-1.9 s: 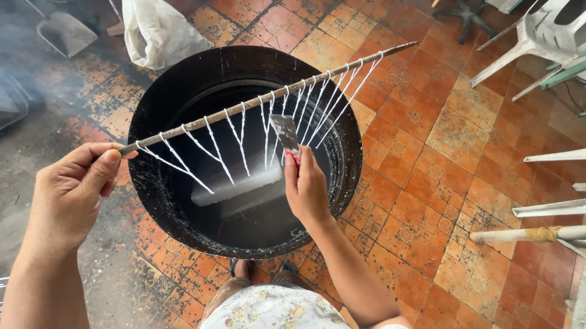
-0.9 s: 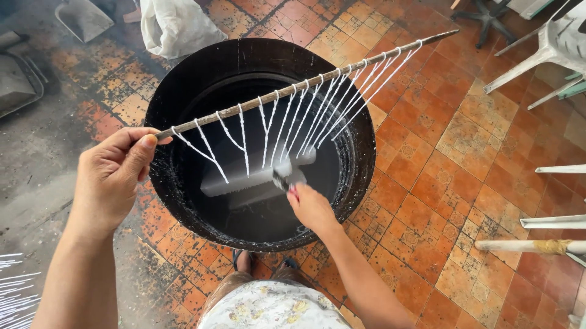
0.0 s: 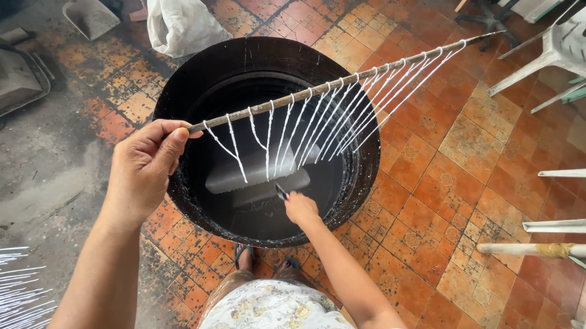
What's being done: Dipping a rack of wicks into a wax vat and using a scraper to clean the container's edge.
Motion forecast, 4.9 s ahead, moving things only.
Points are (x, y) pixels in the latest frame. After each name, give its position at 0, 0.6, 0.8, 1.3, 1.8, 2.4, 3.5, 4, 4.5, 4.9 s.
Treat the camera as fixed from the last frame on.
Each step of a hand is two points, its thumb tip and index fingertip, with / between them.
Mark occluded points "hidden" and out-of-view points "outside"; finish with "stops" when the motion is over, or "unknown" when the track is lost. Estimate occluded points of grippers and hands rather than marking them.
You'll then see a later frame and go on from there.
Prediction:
wooden rod with waxed wicks: (330, 87) (332, 92) (338, 87) (345, 88) (357, 87) (349, 83) (231, 49) outside outside outside
metal scraper with red and wood handle: (284, 195) (274, 166) (275, 181) (275, 179) (266, 181) (287, 207) (394, 18) (104, 135) outside outside
left hand: (183, 132)/(196, 133) (193, 138)/(206, 140) (196, 135)/(209, 137) (213, 134)/(225, 136) (221, 133)/(235, 136) (215, 126)/(224, 129) outside unknown
right hand: (287, 200)/(292, 204) (275, 175)/(281, 176) (276, 190)/(283, 192) (280, 196)/(284, 192) (267, 189)/(274, 189) (290, 227)/(298, 217) outside unknown

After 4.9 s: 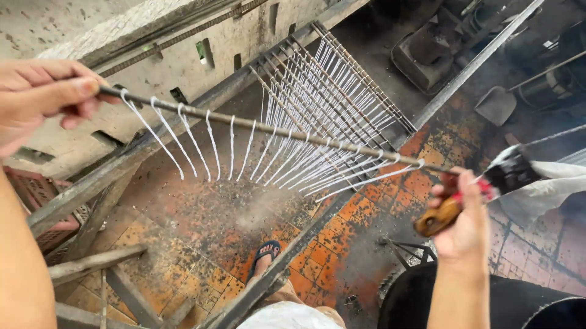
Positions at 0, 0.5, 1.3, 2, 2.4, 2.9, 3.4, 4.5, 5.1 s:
wooden rod with waxed wicks: (279, 133) (282, 148) (298, 142) (291, 138) (292, 137) (292, 137) (292, 137) hidden hidden
metal scraper with red and wood handle: (478, 190) (378, 215) (363, 212) (363, 207) (369, 215) (374, 225) outside outside outside
left hand: (94, 93)/(113, 96) (207, 83)/(216, 82) (232, 68)/(244, 67) (231, 69)/(243, 66) (224, 69)/(224, 69) (309, 187)/(307, 188) outside outside outside
right hand: (467, 177)/(456, 175) (367, 202)/(358, 204) (351, 200)/(350, 203) (349, 195)/(351, 199) (369, 202)/(360, 205) (384, 221)/(371, 215) outside outside outside

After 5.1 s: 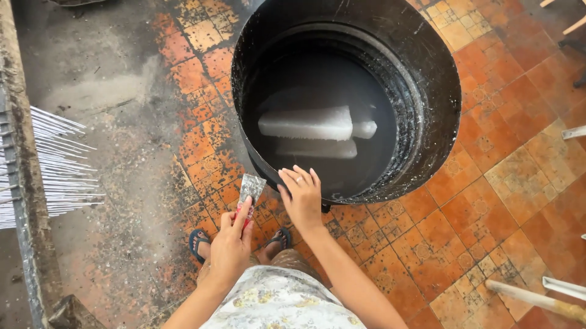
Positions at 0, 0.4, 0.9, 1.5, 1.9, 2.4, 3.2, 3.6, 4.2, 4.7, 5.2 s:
metal scraper with red and wood handle: (245, 207) (247, 200) (263, 180) (314, 132) (339, 121) (349, 131) (364, 146) (363, 147) (354, 139) (344, 152) (336, 131)
left hand: (253, 224)/(250, 200) (254, 220)/(246, 194) (267, 200)/(261, 175) (308, 144)/(314, 121) (331, 131)/(339, 117) (334, 144)/(343, 129) (342, 155)/(356, 141) (343, 156)/(357, 144) (343, 150)/(356, 132) (340, 145)/(343, 158) (331, 125)/(336, 142)
right hand: (282, 186)/(279, 175) (316, 197)/(312, 195) (380, 164)/(382, 160) (370, 160)/(398, 137) (400, 163)/(393, 148) (392, 162)/(413, 147) (400, 176)/(384, 150) (398, 178)/(378, 151) (398, 178)/(384, 153) (397, 179)/(390, 156) (353, 169)/(349, 161)

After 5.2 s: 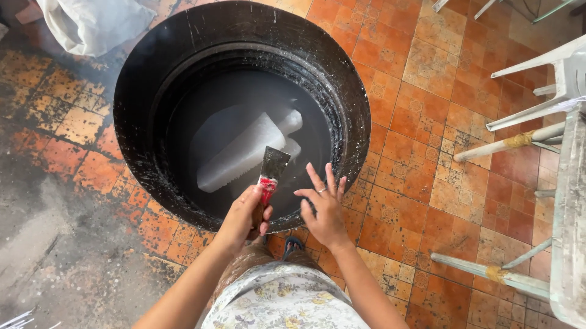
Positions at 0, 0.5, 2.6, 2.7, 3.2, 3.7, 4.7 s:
metal scraper with red and wood handle: (267, 185) (290, 199) (501, 111) (536, 118) outside outside outside
left hand: (259, 185)/(274, 192) (286, 215)/(286, 195) (500, 119)/(495, 113) (528, 125)/(524, 120) outside outside outside
right hand: (304, 202)/(296, 195) (301, 202)/(298, 203) (534, 167)/(522, 162) (555, 134)/(540, 125) outside outside outside

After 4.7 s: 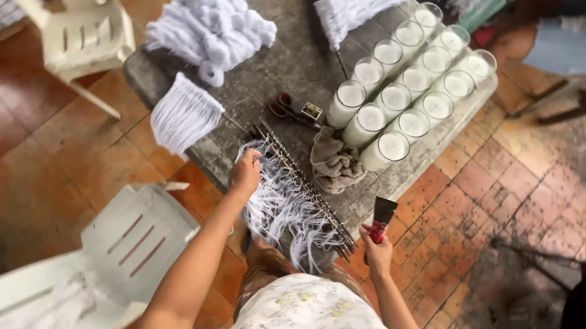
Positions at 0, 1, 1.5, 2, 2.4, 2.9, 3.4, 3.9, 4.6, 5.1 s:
metal scraper with red and wood handle: (378, 229) (369, 258) (366, 273) (369, 259) (372, 263) (372, 277) outside outside outside outside
dark rod with loose wicks: hidden hidden hidden (303, 179) (306, 178) (308, 179) (360, 298) outside outside outside
light brown rod with loose wicks: hidden hidden (301, 180) (303, 179) (306, 179) (305, 182) (356, 301) outside outside outside
left hand: (256, 159)/(259, 160) (262, 122)/(258, 121) (259, 120)/(255, 116) (260, 125)/(260, 122) (262, 122)/(262, 121) (263, 119)/(259, 118) (298, 186)/(300, 180) outside/(548, 326) outside outside
right hand: (362, 228)/(363, 226) (359, 241)/(360, 248) (354, 254)/(356, 259) (354, 244)/(360, 247) (359, 246)/(363, 249) (361, 259)/(361, 265) outside outside outside outside

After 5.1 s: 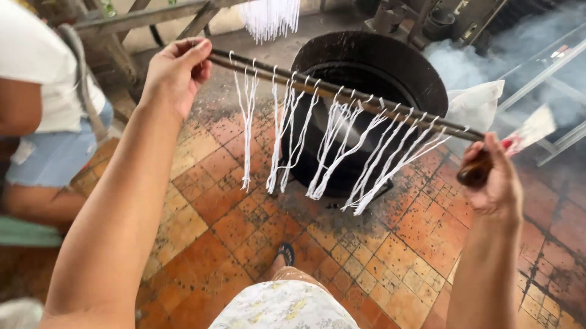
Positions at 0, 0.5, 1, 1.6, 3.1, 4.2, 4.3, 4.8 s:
metal scraper with red and wood handle: (508, 146) (517, 79) (398, 141) (383, 168) (369, 143) (304, 91) (303, 91) (310, 79)
dark rod with loose wicks: (341, 90) outside (327, 60) (318, 84) outside (323, 101) (327, 97) (411, 18)
light brown rod with loose wicks: (339, 99) outside (326, 62) (316, 86) outside (331, 20) (330, 20) (336, 2)
right hand: (489, 137)/(491, 140) (526, 49)/(530, 57) (390, 132)/(389, 139) (373, 159)/(372, 165) (367, 132)/(369, 137) (296, 93)/(318, 81) (296, 93)/(318, 81) (306, 77)/(321, 75)

